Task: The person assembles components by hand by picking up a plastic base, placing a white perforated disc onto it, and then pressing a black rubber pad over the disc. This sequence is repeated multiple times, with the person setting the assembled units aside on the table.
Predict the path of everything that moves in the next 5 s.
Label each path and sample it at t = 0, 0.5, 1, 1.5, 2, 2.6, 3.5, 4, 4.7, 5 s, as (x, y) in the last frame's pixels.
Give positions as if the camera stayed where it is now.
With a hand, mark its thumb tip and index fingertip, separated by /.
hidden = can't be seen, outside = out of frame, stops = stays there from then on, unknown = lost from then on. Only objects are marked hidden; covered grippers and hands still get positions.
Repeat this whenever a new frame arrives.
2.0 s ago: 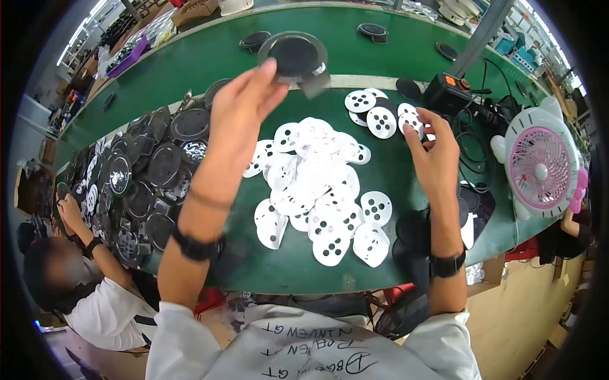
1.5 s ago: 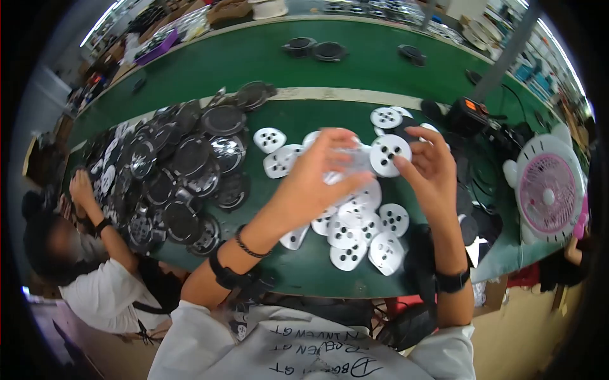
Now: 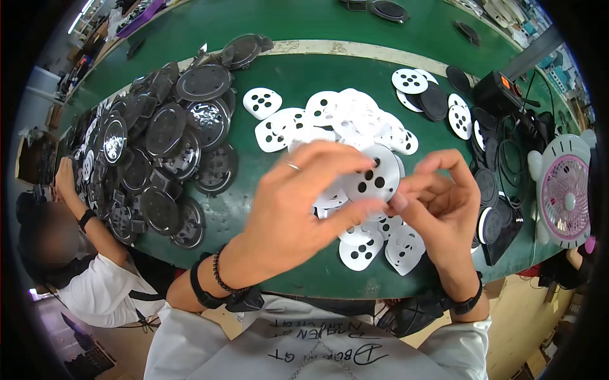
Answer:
round smoky plastic base: (159, 210) (159, 210) (148, 217) (131, 217) (401, 135) (416, 197) (399, 180) (395, 169) (399, 175) (393, 170)
black rubber pad: (373, 175) (368, 187) (436, 152) (447, 231) (447, 244) (410, 225) (402, 198) (400, 195) (403, 191) (397, 195)
white perforated backing disc: (371, 175) (348, 154) hidden hidden hidden hidden hidden hidden hidden hidden
left hand: (364, 201)/(367, 161) (322, 144)/(327, 145) (171, 222)/(118, 203) (149, 242)/(91, 188) (350, 157)/(346, 118) (354, 208)/(353, 193) (348, 207)/(345, 181) (359, 200)/(350, 179) (360, 207)/(351, 182) (361, 199)/(351, 180)
right hand: (397, 198)/(412, 174) (405, 212)/(412, 192) (453, 191)/(465, 156) (451, 220)/(482, 185) (437, 224)/(444, 215) (420, 237)/(434, 228) (430, 202)/(451, 167) (432, 207)/(489, 183) (435, 198)/(487, 181) (430, 213)/(490, 200)

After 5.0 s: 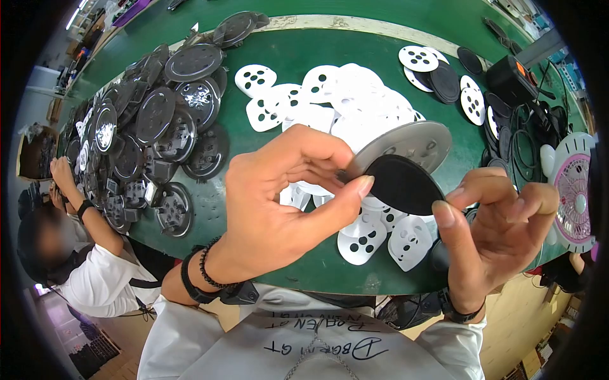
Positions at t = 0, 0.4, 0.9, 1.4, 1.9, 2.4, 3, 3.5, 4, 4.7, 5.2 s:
round smoky plastic base: (400, 152) (397, 158) (421, 174) (482, 141) outside stops
black rubber pad: (404, 185) (406, 181) (422, 185) (484, 143) outside stops
black rubber pad: hidden hidden hidden hidden hidden (413, 52) (369, 129) (362, 140) (356, 138) (381, 151) (455, 125)
white perforated backing disc: (418, 59) (418, 59) (418, 59) (418, 59) (418, 59) (411, 52) (369, 129) (363, 140) (358, 137) (306, 98) hidden
left hand: (360, 186)/(348, 163) (357, 196)/(348, 168) (368, 205)/(356, 179) (377, 138)/(362, 115) (386, 45)/(362, 30) (350, 112)/(349, 86) (375, 150)/(359, 79) (359, 154)/(373, 84) (359, 161)/(362, 91) (283, 84)/(294, 87) (176, 236)/(143, 212)
right hand: (442, 208)/(515, 197) (449, 190)/(511, 182) (452, 179)/(505, 170) (502, 138)/(471, 116) (453, 84)/(463, 75) (422, 71)/(414, 35) (398, 150)/(392, 108) (406, 171)/(392, 134) (396, 165)/(389, 133) (425, 174)/(419, 136) (474, 140)/(480, 109)

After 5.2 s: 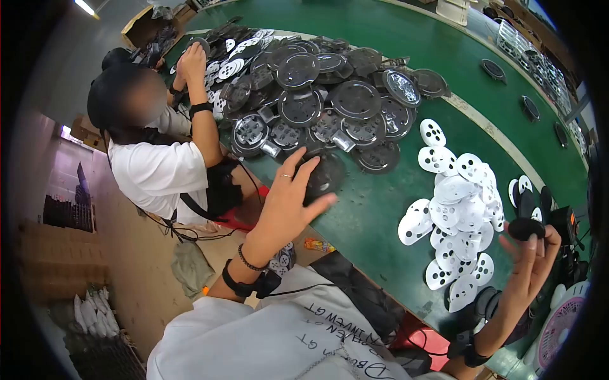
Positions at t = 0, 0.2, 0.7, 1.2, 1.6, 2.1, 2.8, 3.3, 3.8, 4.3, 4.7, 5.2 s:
round smoky plastic base: (322, 176) (303, 165) (505, 178) (502, 216) (503, 227) (504, 225) (502, 214) (508, 211) (543, 123) stops
black rubber pad: (525, 229) (515, 237) (506, 240) (496, 242) (497, 246) (502, 237) (501, 225) (509, 213) (543, 122) stops
black rubber pad: hidden hidden hidden (529, 202) (529, 202) (529, 202) (529, 202) (529, 202) (531, 208) (524, 219) (491, 218) (488, 222)
white perforated backing disc: hidden hidden hidden hidden hidden hidden hidden hidden hidden (523, 219) (489, 219) (486, 222)
left hand: (323, 195)/(311, 158) (303, 183)/(302, 160) (483, 184)/(489, 162) (473, 216)/(479, 203) (472, 218)/(483, 209) (473, 222)/(482, 213) (470, 222)/(475, 205) (478, 220)/(480, 204) (508, 144)/(497, 135) (494, 216)/(501, 181) (492, 215)/(504, 196) (492, 220)/(502, 201)
right hand: (531, 238)/(539, 226) (506, 249)/(531, 217) (507, 258)/(520, 249) (501, 256)/(514, 248) (497, 262)/(511, 253) (500, 249)/(515, 243) (506, 245)/(533, 241) (519, 230)/(529, 224) (527, 214)/(541, 205) (532, 229)/(534, 217) (502, 239)/(505, 217) (499, 240)/(501, 218)

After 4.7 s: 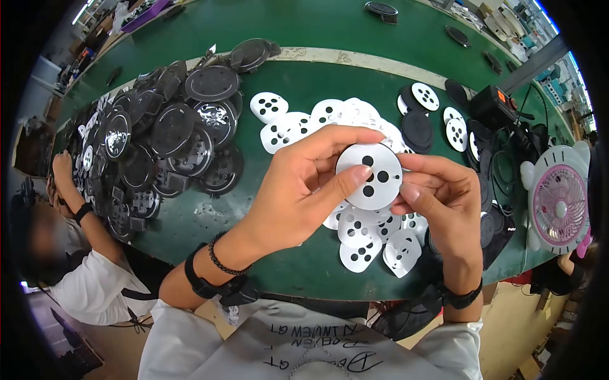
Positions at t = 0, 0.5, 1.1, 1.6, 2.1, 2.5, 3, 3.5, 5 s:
round smoky plastic base: (172, 129) (172, 129) (172, 129) (172, 129) (172, 129) (172, 129) (171, 128) (148, 143) (395, 193)
black rubber pad: (369, 176) (368, 182) (360, 181) (363, 170) (397, 184) (375, 173) (429, 172) (435, 179) (396, 222)
white perforated backing disc: (368, 176) (367, 182) (360, 182) (362, 170) (378, 194) (323, 121) hidden hidden hidden
left hand: (366, 172)/(376, 134) (370, 180)/(379, 141) (371, 184)/(380, 144) (367, 181)/(366, 124) (377, 209)/(386, 177) (308, 114)/(319, 122) (185, 145)/(142, 120) (178, 152)/(148, 129) (321, 197)/(332, 192)
right hand: (406, 188)/(397, 157) (401, 192)/(390, 161) (399, 190)/(387, 164) (391, 195)/(392, 167) (393, 205)/(421, 171) (413, 196)/(405, 173) (447, 175)/(454, 158) (440, 188)/(459, 141) (408, 231)/(417, 224)

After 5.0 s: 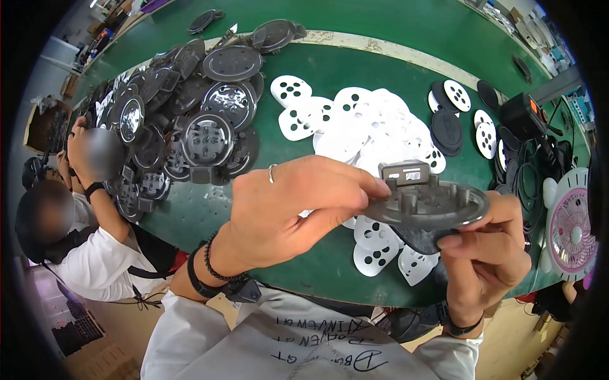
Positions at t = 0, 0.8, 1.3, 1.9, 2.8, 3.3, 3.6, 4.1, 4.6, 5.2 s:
round smoky plastic base: (425, 203) (409, 186) (422, 32) (493, 21) stops
round smoky plastic base: (232, 64) (232, 64) (232, 64) (232, 64) (232, 64) (232, 64) (232, 64) (235, 63) (297, 61) (336, 98)
black rubber pad: (423, 237) (413, 205) (426, 32) (494, 21) stops
black rubber pad: hidden hidden (500, 146) (453, 168) (391, 186) (402, 166) (437, 189) (466, 175) (471, 187) (481, 196)
white perforated backing disc: (485, 140) (485, 140) (499, 145) (449, 166) (388, 185) (399, 165) (411, 194) hidden hidden hidden
left hand: (341, 197)/(355, 195) (358, 216)/(355, 188) (372, 34)/(368, 41) (429, 189)/(424, 134) (420, 185)/(423, 156) (402, 179)/(406, 124) (419, 205)/(428, 181) (252, 64)/(212, 42) (274, 65)/(269, 6) (315, 127)/(302, 49)
right hand: (432, 245)/(445, 240) (439, 212)/(477, 176) (505, 134)/(508, 130) (474, 166)/(480, 140) (421, 212)/(414, 185) (423, 196)/(444, 166) (429, 210)/(462, 181) (480, 198)/(487, 180) (473, 206)/(510, 148) (478, 211)/(511, 187)

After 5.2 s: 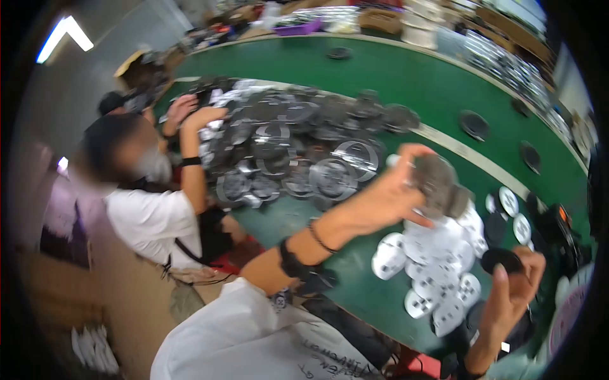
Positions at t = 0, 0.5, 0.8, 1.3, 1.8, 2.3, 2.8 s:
round smoky plastic base: (434, 185) (453, 197) (468, 203) (477, 240) (479, 255) (477, 255) (476, 250)
black rubber pad: (501, 261) (491, 271) (487, 270) (473, 269) (469, 277) (475, 269) (475, 257)
left hand: (428, 201)/(431, 151) (438, 203)/(450, 173) (441, 212)/(448, 187) (443, 241)/(449, 227) (435, 243)/(448, 242) (444, 261)/(447, 250) (446, 259)/(449, 240)
right hand: (498, 270)/(520, 258) (494, 279)/(508, 273) (485, 279)/(507, 263) (478, 277)/(488, 274) (474, 288)/(485, 285) (473, 279)/(487, 277) (483, 269)/(501, 260)

